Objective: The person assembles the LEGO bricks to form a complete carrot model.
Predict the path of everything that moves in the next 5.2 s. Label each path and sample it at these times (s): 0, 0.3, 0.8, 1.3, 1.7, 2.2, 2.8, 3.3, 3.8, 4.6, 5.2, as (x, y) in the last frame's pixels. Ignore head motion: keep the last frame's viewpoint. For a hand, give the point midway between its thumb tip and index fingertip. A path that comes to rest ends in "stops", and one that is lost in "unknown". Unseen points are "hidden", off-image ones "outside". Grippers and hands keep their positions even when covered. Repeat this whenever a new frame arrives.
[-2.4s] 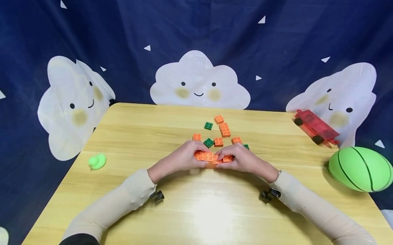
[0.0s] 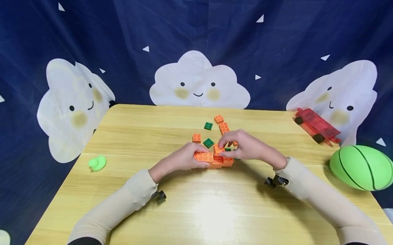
small orange LEGO brick: (219, 150) (218, 155) stops
small orange LEGO brick: (196, 138) (196, 138) (196, 138) (196, 138) (196, 138) (196, 138) (196, 138) (196, 138) (196, 139) (203, 149) (203, 153)
left hand: (210, 162) (210, 162) (210, 163) (210, 163) (209, 163) (210, 162) (210, 163) (200, 131) (197, 141) (204, 152) (205, 157)
right hand: (220, 153) (218, 158) (217, 161) (219, 164) (221, 164) (221, 164) (221, 164) (220, 164) (214, 161) (215, 165) (215, 166)

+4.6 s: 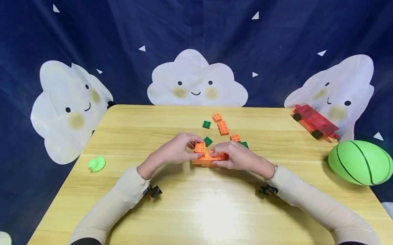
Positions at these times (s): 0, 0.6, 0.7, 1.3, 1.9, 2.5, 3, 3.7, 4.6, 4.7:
small orange LEGO brick: (235, 138) (235, 138) (235, 138) (235, 138) (235, 138) (235, 138) (235, 138) (235, 139) (217, 146) (215, 149)
left hand: (202, 151) (203, 155) (203, 156) (203, 156) (203, 156) (203, 156) (206, 159) stops
right hand: (213, 163) (213, 164) (213, 164) (212, 163) (212, 163) (212, 163) (213, 162) (233, 142) (216, 152) (214, 155)

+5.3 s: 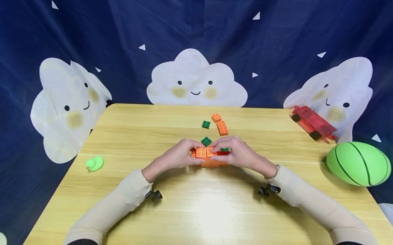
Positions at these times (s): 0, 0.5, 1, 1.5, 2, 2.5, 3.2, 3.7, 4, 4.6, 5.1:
small orange LEGO brick: (223, 131) (223, 131) (223, 131) (223, 131) (223, 131) (223, 131) (223, 131) (224, 129) (226, 132) (226, 133) (225, 145)
right hand: (211, 159) (210, 159) (210, 160) (210, 160) (211, 161) (211, 161) (221, 128) (223, 133) (226, 135) (225, 136) (224, 149)

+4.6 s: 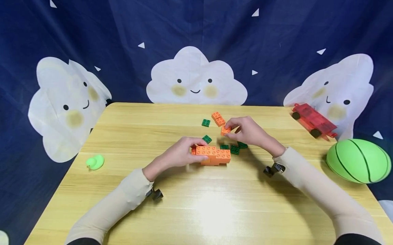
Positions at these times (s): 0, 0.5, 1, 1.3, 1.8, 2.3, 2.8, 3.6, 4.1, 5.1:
small orange LEGO brick: (225, 131) (224, 143) (222, 150) stops
right hand: (225, 134) (224, 147) (222, 155) (223, 157) (223, 157) (222, 158) stops

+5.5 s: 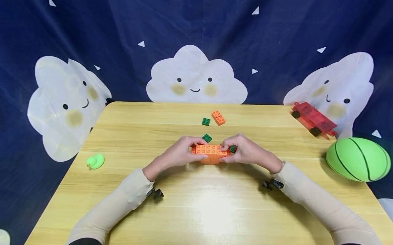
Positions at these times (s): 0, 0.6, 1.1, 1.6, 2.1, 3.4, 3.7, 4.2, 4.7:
small orange LEGO brick: (220, 120) (220, 120) (220, 120) (218, 123) (213, 122) (205, 147) stops
left hand: (207, 154) (204, 132) (216, 121) (218, 124) (216, 123) (207, 150) (206, 150) stops
right hand: (223, 159) (224, 159) (224, 160) (225, 159) (224, 159) (222, 158) (221, 158) (220, 157) (213, 156)

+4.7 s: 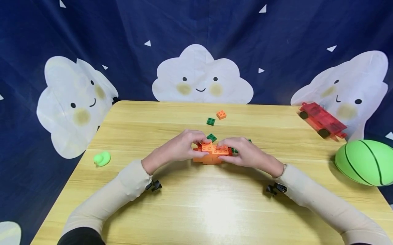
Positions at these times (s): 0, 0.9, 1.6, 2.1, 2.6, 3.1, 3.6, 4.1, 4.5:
small orange LEGO brick: (222, 115) (222, 115) (222, 115) (222, 115) (222, 115) (222, 115) (221, 115) (226, 111) (227, 131)
right hand: (218, 156) (219, 159) (220, 158) (219, 158) (220, 159) (225, 116) (220, 116) (225, 114) (228, 136)

